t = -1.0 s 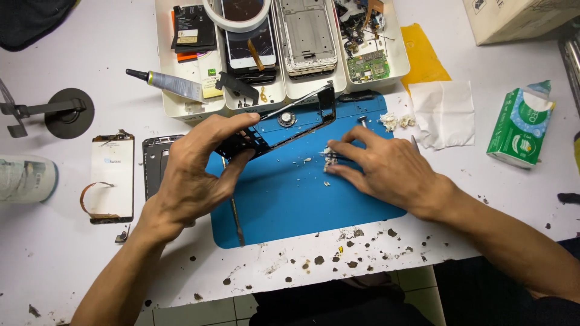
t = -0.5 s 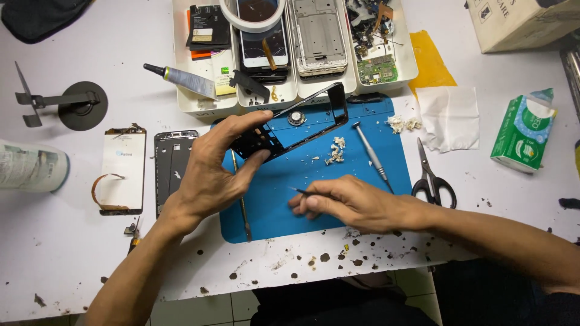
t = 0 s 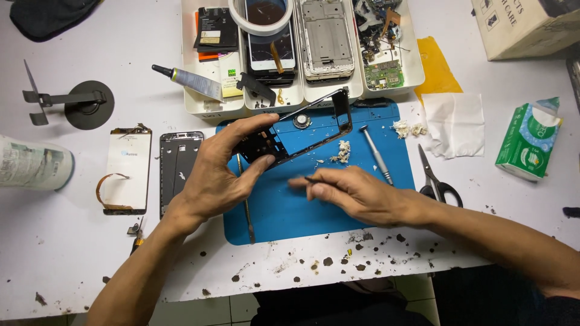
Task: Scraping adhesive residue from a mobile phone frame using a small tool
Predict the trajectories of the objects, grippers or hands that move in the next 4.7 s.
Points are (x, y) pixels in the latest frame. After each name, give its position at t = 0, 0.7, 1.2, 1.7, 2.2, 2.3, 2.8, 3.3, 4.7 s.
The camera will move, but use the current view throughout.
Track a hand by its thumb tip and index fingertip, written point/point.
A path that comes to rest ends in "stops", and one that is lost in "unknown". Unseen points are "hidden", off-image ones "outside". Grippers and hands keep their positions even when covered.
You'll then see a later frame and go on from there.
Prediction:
black phone frame: (295, 129) (311, 152) (313, 157) stops
black tweezers: (319, 182) (332, 190) (342, 194) (345, 173) (342, 171) (341, 171) (340, 171) (346, 169) (364, 151)
left hand: (273, 158)/(275, 118) (289, 173)/(298, 135) (290, 174)/(301, 138) (290, 175)/(304, 142) (291, 175)/(304, 142) (291, 176)/(303, 142) (291, 176)/(302, 141) (290, 177)/(300, 139) (296, 189)/(296, 136)
right hand: (312, 192)/(311, 202) (334, 178)/(316, 166) (354, 182)/(328, 175) (357, 174)/(345, 170) (349, 170)/(343, 169) (350, 170)/(345, 168) (350, 169)/(343, 169) (352, 176)/(348, 166) (332, 172)/(332, 164)

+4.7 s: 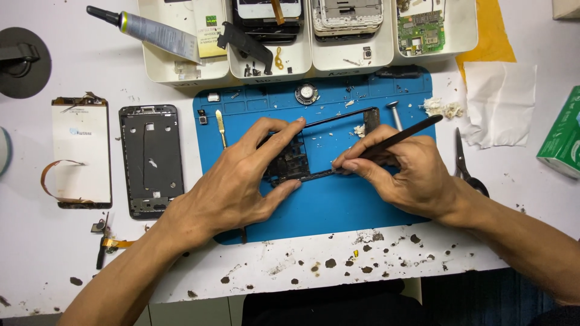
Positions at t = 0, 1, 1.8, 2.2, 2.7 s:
black tweezers: (388, 143) (386, 150) (388, 162) (395, 156) (395, 157)

